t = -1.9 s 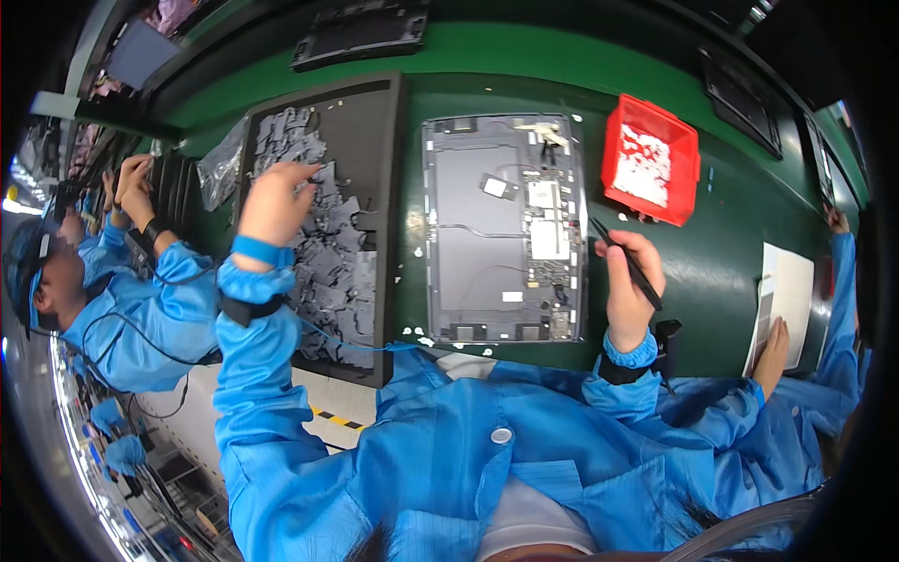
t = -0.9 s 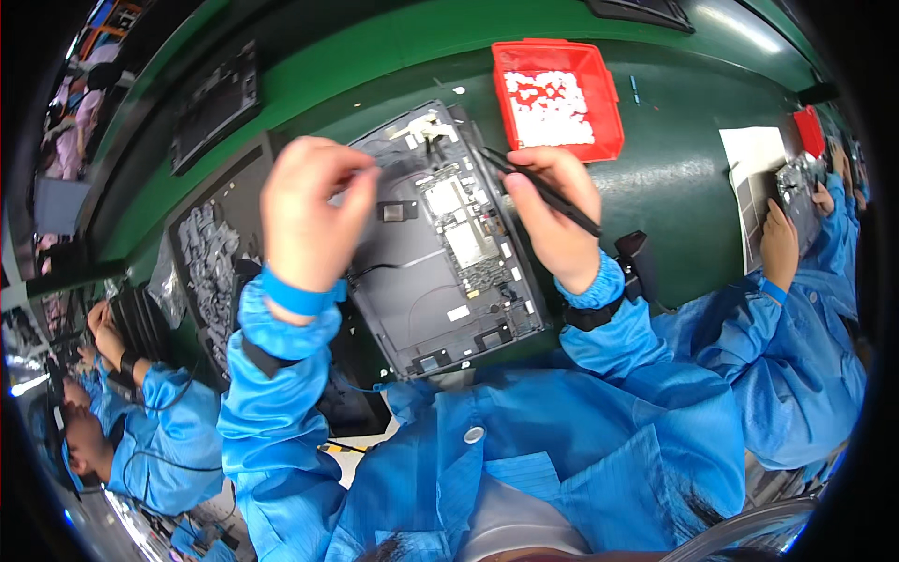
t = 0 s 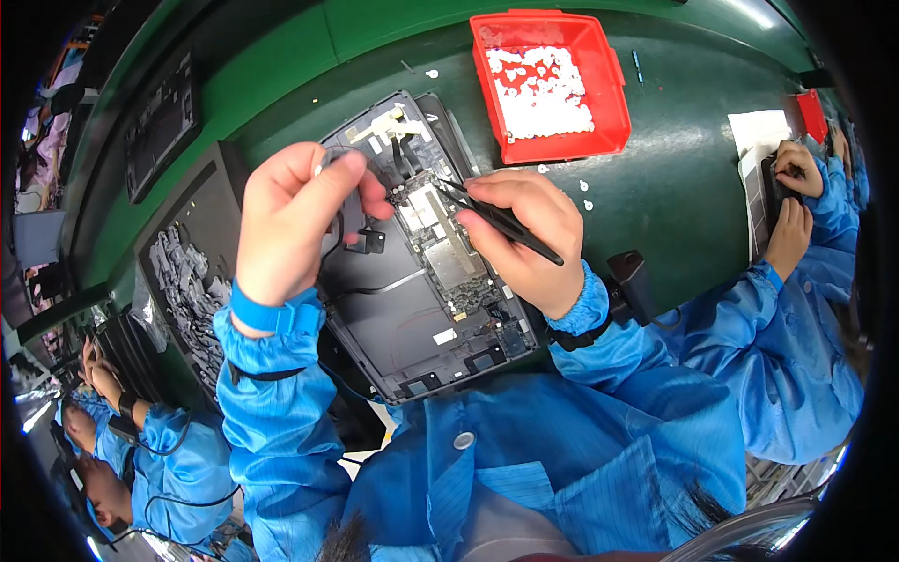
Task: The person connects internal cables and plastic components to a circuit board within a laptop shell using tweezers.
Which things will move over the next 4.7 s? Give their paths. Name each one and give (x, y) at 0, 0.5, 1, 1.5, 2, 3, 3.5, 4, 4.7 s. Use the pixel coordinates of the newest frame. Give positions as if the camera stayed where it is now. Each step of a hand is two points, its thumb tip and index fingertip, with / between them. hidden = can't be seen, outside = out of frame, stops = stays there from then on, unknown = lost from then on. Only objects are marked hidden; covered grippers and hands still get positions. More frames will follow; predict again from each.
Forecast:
black tweezers: (503, 222) (533, 198) (520, 198) (522, 208) (523, 216) (523, 218) (513, 228) (516, 232) (503, 247)
gray plastic component with cable: (341, 166) (334, 141) (342, 148) (344, 153) (371, 150) stops
left hand: (354, 178)/(345, 182) (356, 152)/(342, 123) (359, 155)/(349, 128) (366, 163)/(353, 135) (391, 164)/(372, 132) (392, 155)/(375, 126) (396, 152)/(379, 121) (395, 160)/(378, 128) (391, 165)/(368, 134)
right hand: (465, 216)/(478, 192) (487, 200)/(499, 183) (490, 199)/(497, 185) (489, 204)/(496, 196) (482, 204)/(503, 212) (475, 203)/(509, 212) (469, 208)/(501, 213) (471, 216)/(504, 221) (462, 222)/(494, 227)

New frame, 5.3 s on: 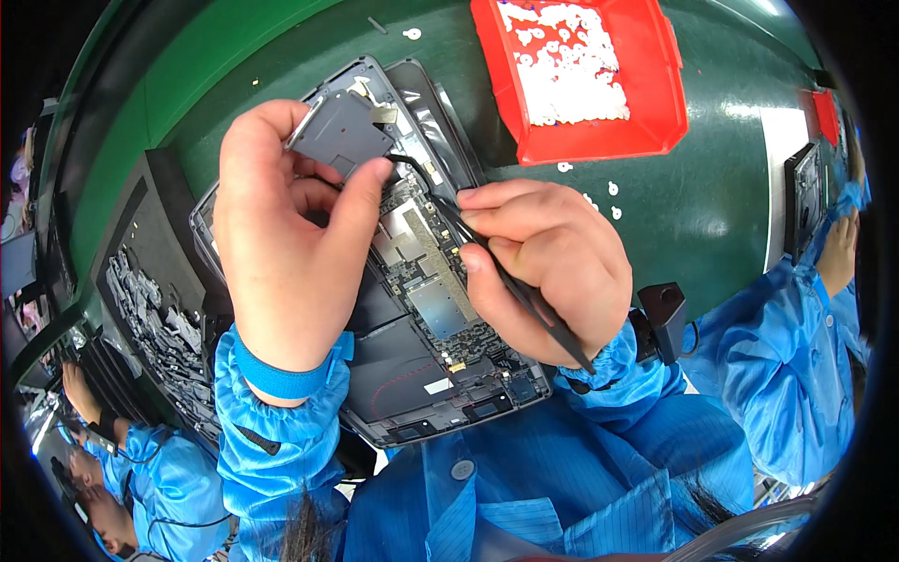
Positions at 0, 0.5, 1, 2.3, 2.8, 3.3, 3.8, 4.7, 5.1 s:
black tweezers: (515, 284) (511, 282) (584, 308) (609, 281) (597, 293) (592, 284) (625, 293) (540, 339) (549, 345)
gray plastic component with cable: (339, 133) (353, 122) (342, 120) hidden hidden hidden hidden hidden hidden
laptop shell with circuit board: (389, 267) (389, 267) (389, 267) (178, 63) (126, 104) stops
laptop shell with circuit board: hidden hidden hidden outside outside outside (366, 324) (386, 250) (386, 250)
left hand: (365, 165)/(320, 112) (400, 184)/(326, 98) (293, 178)/(230, 119) (112, 116)/(115, 133) outside outside (182, 142)/(203, 127) (482, 305)/(489, 296) (489, 306)/(496, 300)
right hand: (467, 246)/(500, 250) (465, 246)/(501, 251) (519, 291)/(557, 270) (554, 274)/(590, 261) (547, 287)/(575, 268) (551, 277)/(577, 267) (548, 342)/(615, 277) (520, 307)/(529, 307) (527, 310)/(540, 309)

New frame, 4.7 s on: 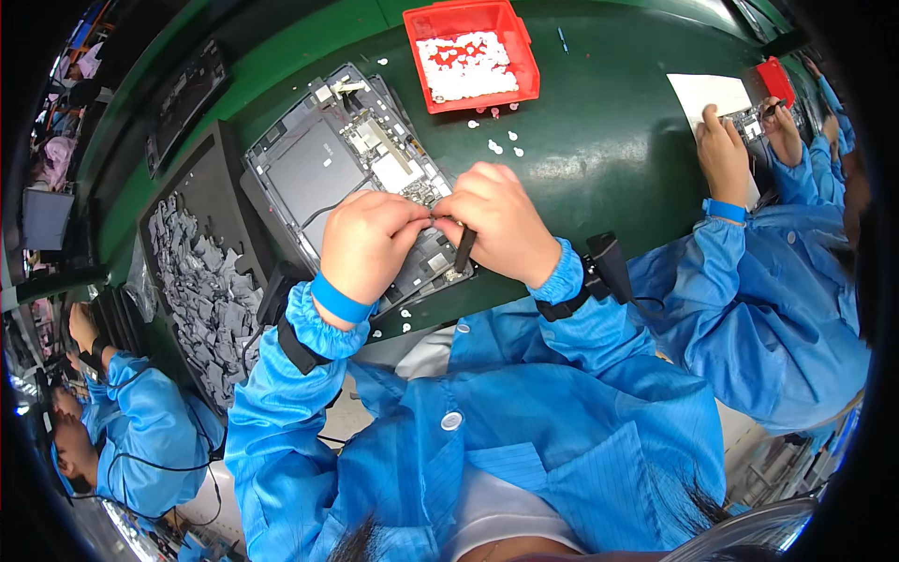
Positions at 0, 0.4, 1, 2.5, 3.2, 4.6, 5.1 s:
black tweezers: (465, 249) (471, 251) (464, 255) (502, 226) (499, 238) (492, 245) (495, 253)
left hand: (419, 222)/(421, 211) (424, 223)/(425, 212) (426, 227)/(425, 213) (420, 241)/(429, 226) (418, 266)/(435, 239) (413, 264)/(428, 231) (413, 263)/(432, 231)
right hand: (446, 222)/(451, 218) (450, 222)/(458, 218) (446, 223)/(455, 212) (463, 231)/(472, 213) (463, 239)/(472, 224) (459, 240)/(472, 229) (460, 249)/(474, 236)

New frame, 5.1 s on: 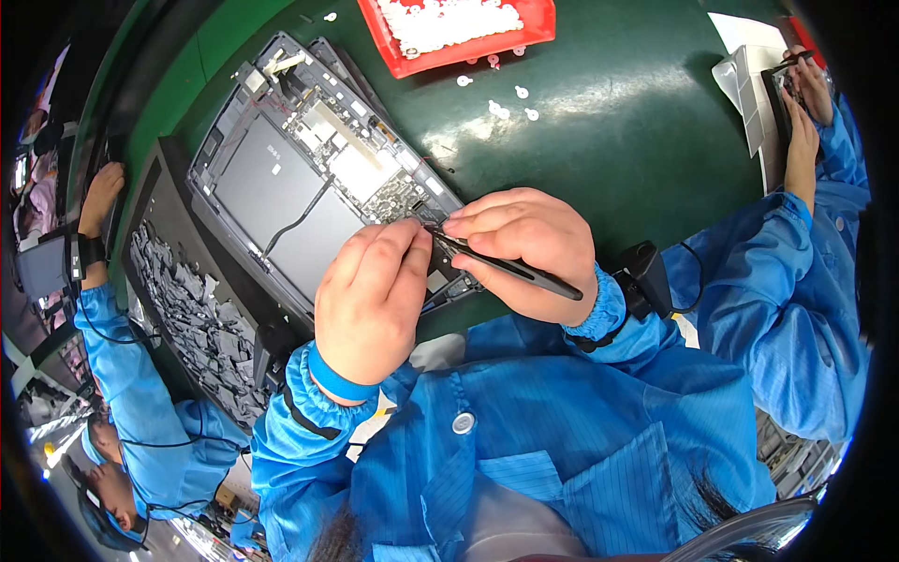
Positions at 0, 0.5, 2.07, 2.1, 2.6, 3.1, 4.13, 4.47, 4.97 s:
black tweezers: (508, 264) (506, 265) (522, 224) (525, 226) (417, 117) (394, 143) (404, 117) (418, 116) (403, 126)
gray plastic component with cable: hidden hidden (164, 238) (162, 237) (203, 163) (264, 107) (238, 110) (247, 102) (244, 104)
left hand: (406, 274)/(424, 235) (398, 275)/(422, 233) (177, 247)/(171, 253) (174, 249)/(168, 255) (165, 153)/(178, 118) (253, 91)/(264, 77) (260, 104)/(250, 67) (276, 94)/(259, 63) (274, 93)/(255, 74)
right hand: (462, 259)/(478, 245) (463, 257)/(484, 248) (476, 224)/(502, 208) (476, 223)/(501, 207) (372, 125)/(389, 102) (359, 140)/(367, 126) (363, 138)/(384, 109) (367, 124)/(396, 111) (358, 127)/(391, 123)

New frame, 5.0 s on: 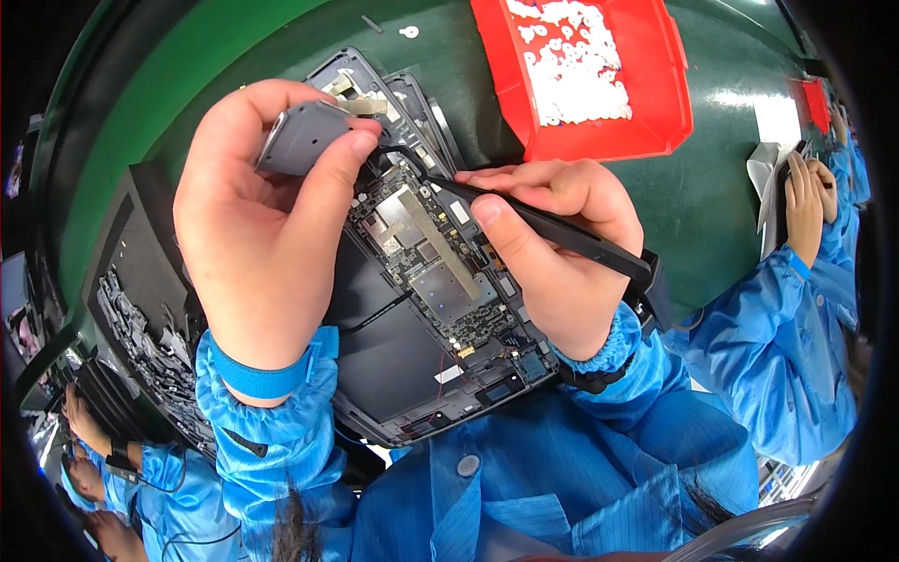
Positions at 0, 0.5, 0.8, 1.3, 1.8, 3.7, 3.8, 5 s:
black tweezers: (541, 223) (540, 233) (537, 234) (521, 247) (527, 231) (602, 320) (601, 323) (553, 345)
gray plastic component with cable: (305, 139) (311, 136) (314, 134) (319, 131) (350, 110) hidden hidden hidden
laptop shell with circuit board: hidden hidden hidden hidden hidden outside outside (402, 295)
right hand: (476, 207)/(524, 213) (473, 214)/(527, 222) (469, 215)/(522, 222) (451, 221)/(501, 224) (463, 216)/(506, 210) (548, 331)/(584, 311) (549, 332)/(585, 312) (531, 322)/(541, 301)

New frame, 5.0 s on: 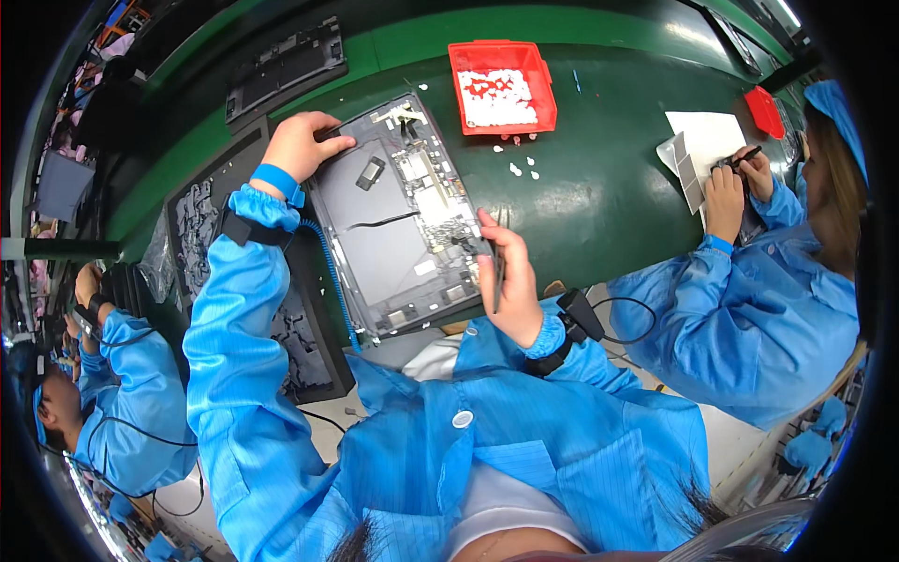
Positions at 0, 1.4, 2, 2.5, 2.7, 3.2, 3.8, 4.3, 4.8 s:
black tweezers: (496, 274) (505, 145) (513, 251) (514, 261) (516, 266) (511, 279) (526, 277) (512, 286) (543, 271)
left hand: (349, 140)/(335, 126) (449, 262)/(451, 249) (438, 269)/(442, 259) (438, 274)/(443, 263) (442, 280)/(452, 269) (448, 300)/(456, 284) (454, 303)/(459, 289) (451, 304)/(448, 300) (311, 238)/(317, 216)
right hand: (480, 257)/(481, 230) (510, 136)/(508, 128) (489, 265)/(492, 248) (488, 271)/(496, 258) (486, 272)/(498, 258) (484, 278)/(495, 265) (501, 278)/(523, 266) (484, 284)/(505, 273) (521, 271)/(544, 255)

